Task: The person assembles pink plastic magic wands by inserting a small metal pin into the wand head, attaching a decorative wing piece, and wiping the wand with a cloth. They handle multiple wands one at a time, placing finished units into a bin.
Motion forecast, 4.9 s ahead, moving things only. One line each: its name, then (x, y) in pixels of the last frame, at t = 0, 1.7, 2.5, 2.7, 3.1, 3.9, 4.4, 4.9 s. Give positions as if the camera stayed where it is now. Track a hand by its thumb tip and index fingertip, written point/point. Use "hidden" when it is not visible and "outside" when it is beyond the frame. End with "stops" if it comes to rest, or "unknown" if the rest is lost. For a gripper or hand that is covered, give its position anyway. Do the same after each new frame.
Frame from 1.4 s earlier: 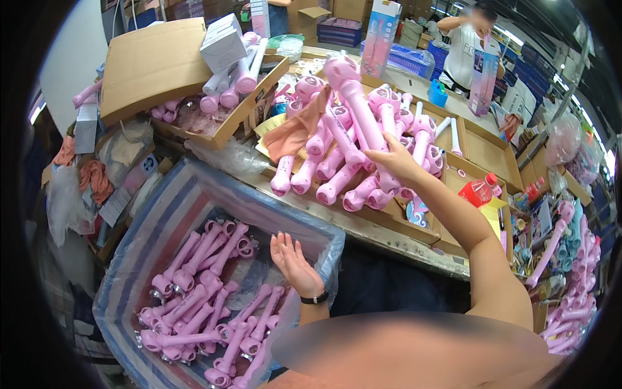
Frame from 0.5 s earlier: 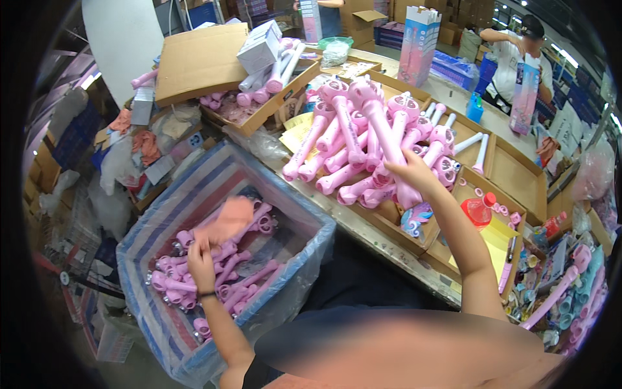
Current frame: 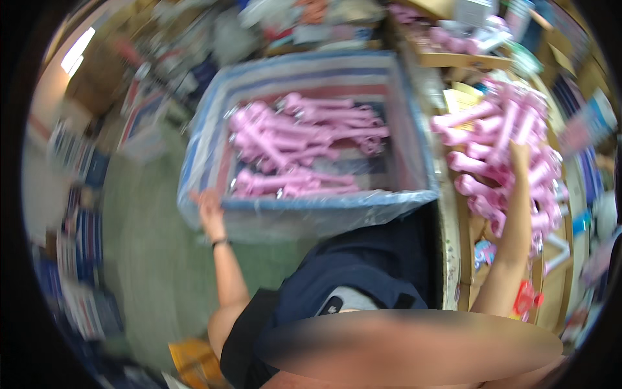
pink magic wand: (524, 131) (523, 219) stops
red drink bottle: (526, 299) (526, 299) (526, 299) (526, 299) (520, 301) (542, 280) (538, 277) (538, 277)
left hand: (208, 200)/(207, 194) (278, 164)/(267, 156) (489, 286)/(496, 285) (514, 288)/(531, 275) (525, 293)/(536, 284) (555, 286)/(568, 272) (524, 306)/(547, 301) (467, 269)/(473, 261)
right hand: (510, 139)/(511, 145) (492, 281)/(495, 280) (472, 327)/(465, 333) (469, 324)/(462, 333) (469, 324)/(464, 332) (472, 325)/(466, 330) (500, 321)/(512, 320) (497, 341)/(505, 331)

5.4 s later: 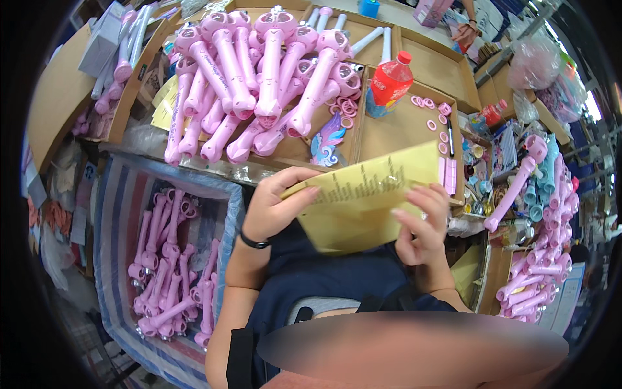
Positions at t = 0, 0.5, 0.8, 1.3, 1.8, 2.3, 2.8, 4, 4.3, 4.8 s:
pink magic wand: (316, 83) (316, 83) (316, 83) (316, 83) (316, 83) (320, 76) (317, 80) (327, 166) stops
yellow sticker sheet: (364, 199) (358, 187) (362, 197) (363, 195) (367, 194) (419, 157) stops
clear printed label: hidden hidden hidden (376, 165) (442, 138) (468, 118) (380, 112) (373, 154) stops
left hand: (316, 193)/(321, 178) (348, 159)/(350, 144) (365, 160)/(358, 162) (365, 161)/(358, 162) (364, 162)/(360, 160) (326, 87)/(311, 74) (313, 98)/(306, 68) (265, 218)/(264, 148) (265, 217)/(266, 147) unknown
right hand: (400, 220)/(393, 204) (384, 156)/(378, 152) (383, 163)/(378, 151) (381, 169)/(378, 158) (418, 162)/(430, 149) (444, 135)/(467, 119) (351, 180)/(378, 122) (382, 160)/(383, 155) stops

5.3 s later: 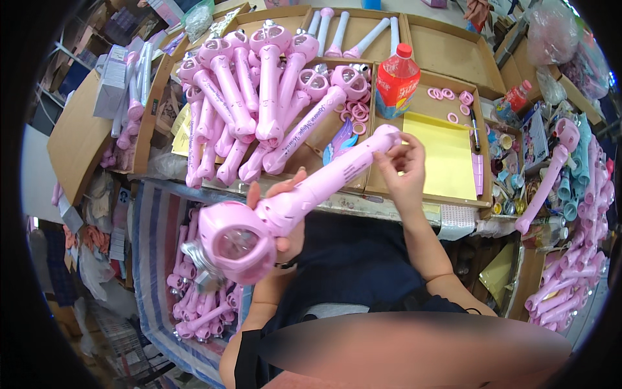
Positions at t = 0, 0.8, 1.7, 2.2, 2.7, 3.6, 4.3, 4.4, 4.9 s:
pink magic wand: (313, 190) (315, 86) (341, 113) (447, 54) (429, 47) stops
yellow sticker sheet: (440, 156) (440, 156) (440, 156) (440, 156) (440, 156) (430, 171) stops
clear printed label: (353, 172) hidden (353, 153) (448, 59) (432, 53) (432, 53) (432, 53) (432, 53) hidden
clear printed label: hidden hidden hidden hidden hidden (424, 139) (424, 143) (425, 142) (466, 115)
left hand: (282, 258)/(250, 182) (311, 99)/(291, 82) (365, 161)/(356, 134) (313, 227)/(315, 217) (318, 226)/(318, 216) (413, 132)/(409, 132) stops
right hand: (375, 157)/(396, 137) (327, 176)/(346, 147) (348, 210)/(354, 184) (438, 76)/(440, 83) (425, 99)/(432, 90) (427, 141)/(429, 128) (435, 142)/(429, 135) (437, 143)/(430, 136) (462, 128)/(461, 121)

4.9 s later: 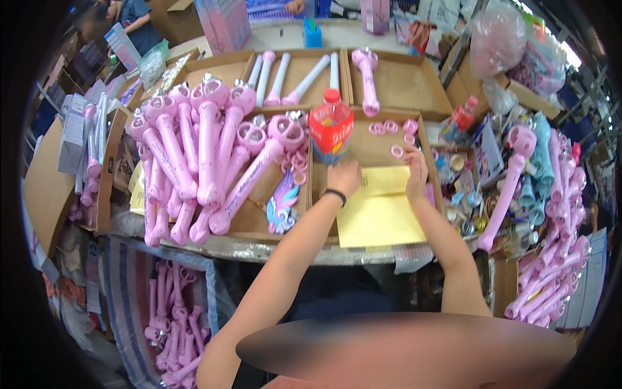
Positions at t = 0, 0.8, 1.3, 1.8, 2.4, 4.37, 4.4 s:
pink magic wand: (208, 139) (210, 127) (194, 116) (209, 245) (251, 241) (252, 235) (252, 235)
clear printed label: (410, 146) (371, 149) (373, 143) (407, 125) (385, 186) (368, 167) (363, 167)
left hand: (358, 168)/(353, 172) (226, 118)/(219, 106) (206, 98)/(200, 97) (172, 258)/(177, 217) (210, 247)/(228, 221) (236, 239)/(238, 214) (237, 240)/(239, 215)
right hand: (407, 159)/(405, 152) (367, 180)/(372, 155) (368, 179)/(377, 152) (383, 157)/(405, 128) (342, 242)/(385, 192) (351, 214)/(371, 181) (342, 215)/(361, 179)

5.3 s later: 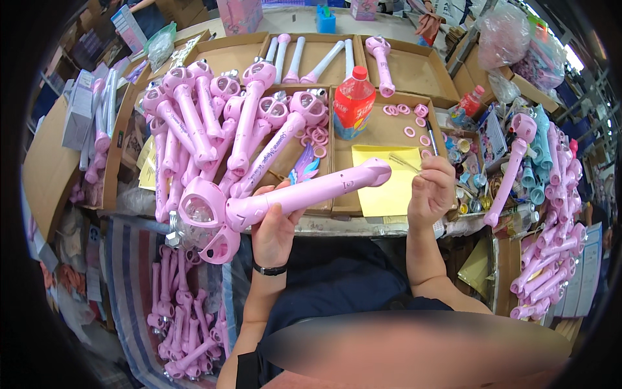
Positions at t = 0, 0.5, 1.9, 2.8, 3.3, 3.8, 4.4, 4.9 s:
pink magic wand: (287, 199) (280, 206) (281, 207) (263, 126) (275, 153) (423, 62) (406, 72) (406, 70)
clear printed label: (404, 163) (328, 194) (318, 194) (306, 193) (299, 193) (427, 66) (409, 75) (409, 74)
left hand: (275, 207)/(269, 185) (277, 210)/(273, 185) (286, 210)/(275, 185) (264, 132)/(235, 115) (284, 138)/(318, 172) (316, 240)/(318, 238) (355, 197)/(356, 183) (362, 163)/(358, 149)
right hand: (407, 179)/(422, 171) (352, 186)/(354, 185) (337, 189)/(342, 187) (304, 207)/(319, 184) (335, 233)/(320, 218) (425, 89)/(419, 97) (398, 98)/(403, 96) (376, 162)/(379, 146)

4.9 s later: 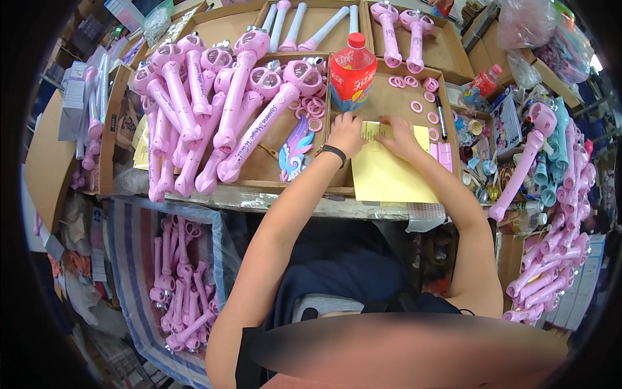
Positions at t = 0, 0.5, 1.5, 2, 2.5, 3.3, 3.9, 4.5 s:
pink magic wand: (238, 88) (238, 88) (238, 88) (240, 65) (260, 165) (271, 183) stops
clear printed label: (372, 132) (372, 139) (412, 102) (400, 87) (372, 113) (320, 178) (313, 164) (314, 162)
left hand: (363, 138)/(359, 122) (358, 133)/(355, 132) (307, 80)/(307, 78) (252, 69)/(239, 69) (231, 179)/(234, 126) (240, 206)/(250, 177) unknown
right hand: (379, 137)/(383, 120) (379, 138)/(378, 127) (426, 107)/(409, 104) (404, 103)/(402, 93) (351, 171)/(373, 119) (338, 169)/(339, 168) (333, 162)/(333, 160) (332, 160)/(333, 159)

